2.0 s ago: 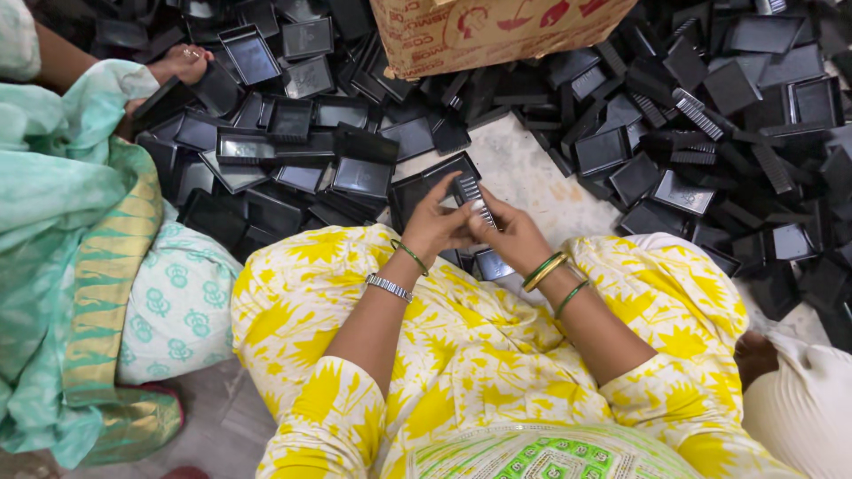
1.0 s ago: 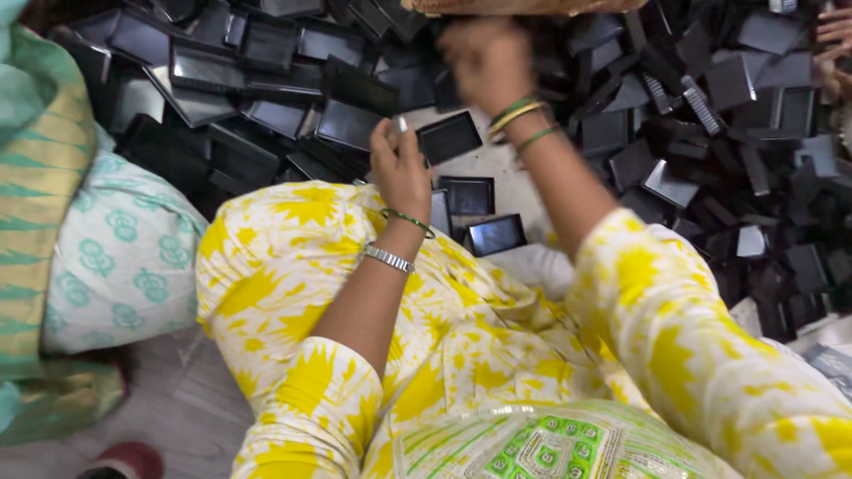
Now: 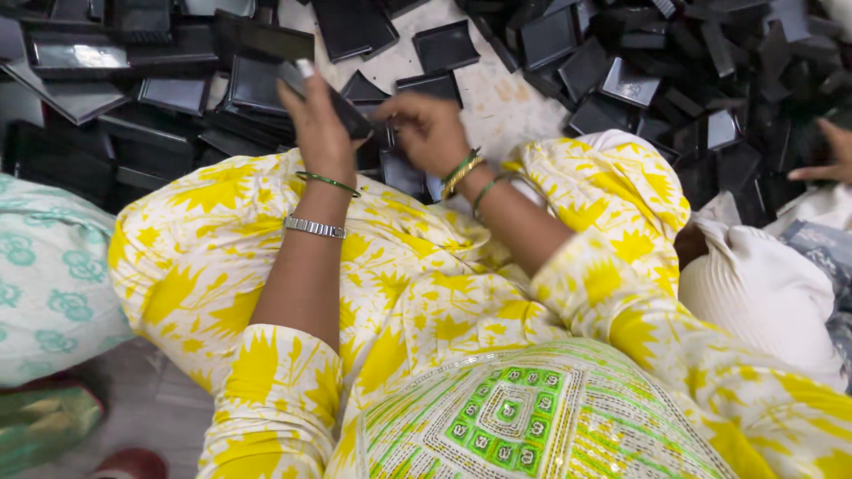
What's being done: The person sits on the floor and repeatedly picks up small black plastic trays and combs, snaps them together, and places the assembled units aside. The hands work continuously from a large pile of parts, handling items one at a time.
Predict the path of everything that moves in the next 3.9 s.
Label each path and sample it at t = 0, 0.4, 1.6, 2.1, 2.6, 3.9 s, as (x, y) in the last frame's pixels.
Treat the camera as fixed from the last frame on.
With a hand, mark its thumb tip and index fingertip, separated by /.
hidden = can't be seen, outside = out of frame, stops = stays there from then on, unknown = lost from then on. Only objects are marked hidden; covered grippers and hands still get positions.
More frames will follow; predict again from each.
black plastic tray: (326, 104) (317, 77) (383, 98) hidden hidden hidden
black ribbed comb tray: hidden (433, 77) (400, 92) hidden hidden hidden
black ribbed comb tray: (446, 47) (446, 47) (446, 47) (446, 47) (451, 45) (412, 54)
left hand: (306, 69)/(289, 62) (330, 69)/(314, 59) (393, 88)/(384, 57) (285, 70)/(308, 59) (334, 87)/(333, 82) (375, 78)/(361, 55)
right hand: (402, 128)/(383, 111) (447, 91)/(455, 92) (398, 131)/(397, 78) unknown

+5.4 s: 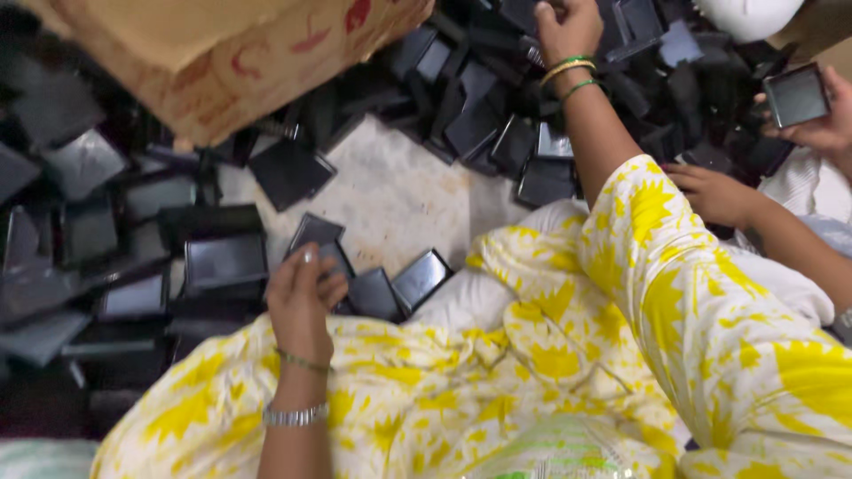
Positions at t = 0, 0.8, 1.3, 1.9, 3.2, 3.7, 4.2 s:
black plastic tray: hidden (352, 181) (330, 229) (300, 247) (347, 222) hidden hidden
left hand: (310, 257)/(314, 249) (301, 261)/(306, 252) (288, 229)/(277, 207) (258, 229)/(263, 212) (350, 213)/(333, 189) (289, 214)/(296, 185) (285, 220)/(290, 211)

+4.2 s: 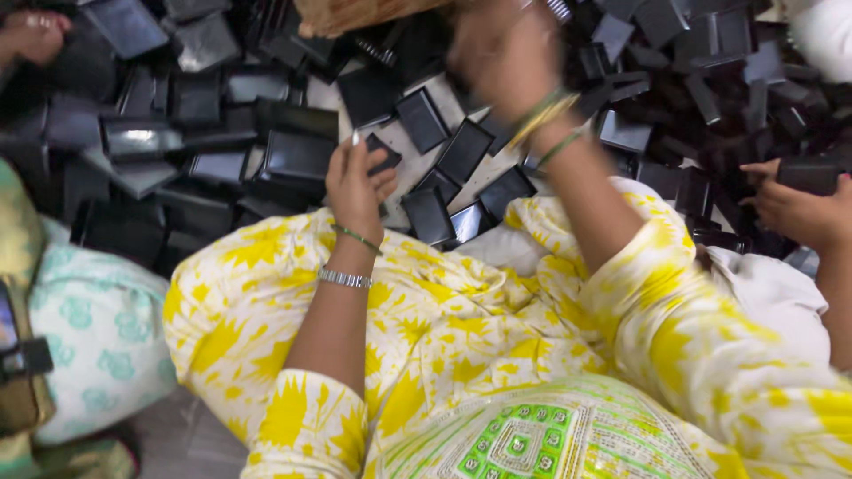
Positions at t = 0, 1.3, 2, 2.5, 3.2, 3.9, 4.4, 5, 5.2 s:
black plastic tray: (382, 154) (381, 191) (386, 162) (404, 168) (412, 155) hidden hidden hidden hidden
black ribbed comb tray: (463, 150) (463, 150) (441, 154) (443, 134) (422, 150) hidden hidden hidden hidden
black ribbed comb tray: hidden hidden hidden hidden hidden (423, 196) (423, 196) (418, 186) (385, 183)
left hand: (357, 142)/(360, 138) (351, 158)/(381, 164) (377, 149)/(376, 131) (375, 136)/(380, 124) (421, 158)/(402, 118) (372, 130)/(371, 114) (351, 140)/(339, 139) (378, 168)/(374, 168) (357, 157)/(382, 171)
right hand: (451, 95)/(460, 82) (453, 158)/(459, 140) (458, 144)/(457, 112) (493, 124)/(489, 103) (440, 161)/(428, 136) unknown

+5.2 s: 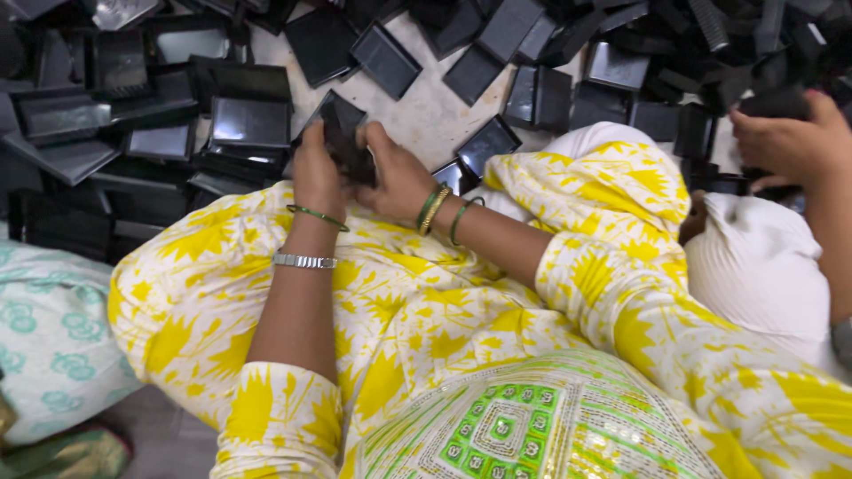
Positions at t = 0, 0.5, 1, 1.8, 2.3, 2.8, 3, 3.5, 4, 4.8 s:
black ribbed comb tray: (349, 144) (328, 162) (404, 84) (394, 114) (331, 101) (373, 109) (386, 114) hidden hidden hidden
black plastic tray: hidden hidden hidden (325, 163) (309, 120) (354, 113) (371, 118) hidden hidden hidden
black plastic tray: hidden hidden hidden hidden hidden hidden hidden hidden (249, 105) (329, 143)
left hand: (317, 115)/(349, 129) (287, 134)/(284, 134) (323, 141)/(317, 116) (323, 151)/(316, 134) (272, 110)/(320, 102) (366, 144)/(325, 93) (386, 137)/(351, 80) (334, 91)/(341, 79) (257, 95)/(232, 87) (288, 123)/(285, 120)
right hand: (363, 184)/(368, 144) (359, 178)/(345, 122) (383, 138)/(396, 115) (392, 149)/(403, 118) (343, 146)/(332, 128) (380, 131)/(368, 96) (384, 153)/(385, 91) unknown

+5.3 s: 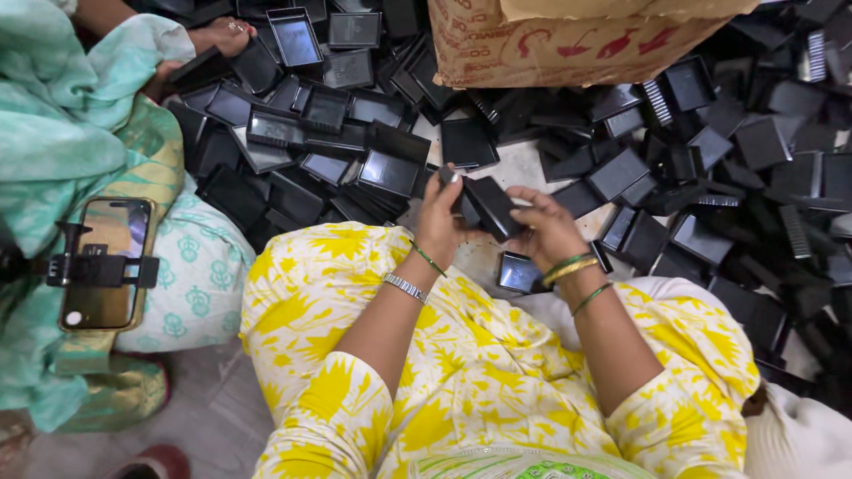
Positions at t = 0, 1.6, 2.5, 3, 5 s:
black square plastic tray: (469, 141) (469, 141) (442, 142) (464, 191) hidden
black plastic tray: (447, 189) (447, 189) (485, 183) (502, 180) hidden
left hand: (459, 186)/(456, 170) (400, 168)/(385, 165) (421, 197)/(415, 193) (437, 204)/(431, 195) (434, 171)/(424, 160)
right hand: (516, 213)/(512, 191) (465, 185)/(468, 154) (435, 177)/(462, 133) (465, 222)/(488, 182) unknown

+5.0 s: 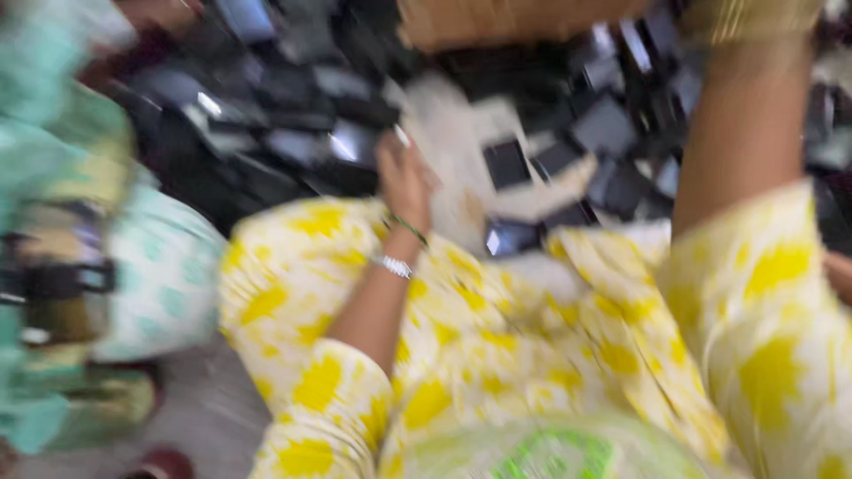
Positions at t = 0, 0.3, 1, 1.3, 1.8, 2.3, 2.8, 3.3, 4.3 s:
black ribbed comb tray: hidden hidden (413, 138) (383, 112) (528, 125) (496, 148) (493, 164) (497, 167) hidden
left hand: (411, 139)/(399, 129) (402, 149)/(386, 144) (420, 147)/(398, 152) (416, 141)/(367, 152) (443, 132)/(446, 133) (511, 191)/(475, 134) (472, 144)/(465, 132) (484, 148)/(478, 139) (418, 138)/(424, 141)

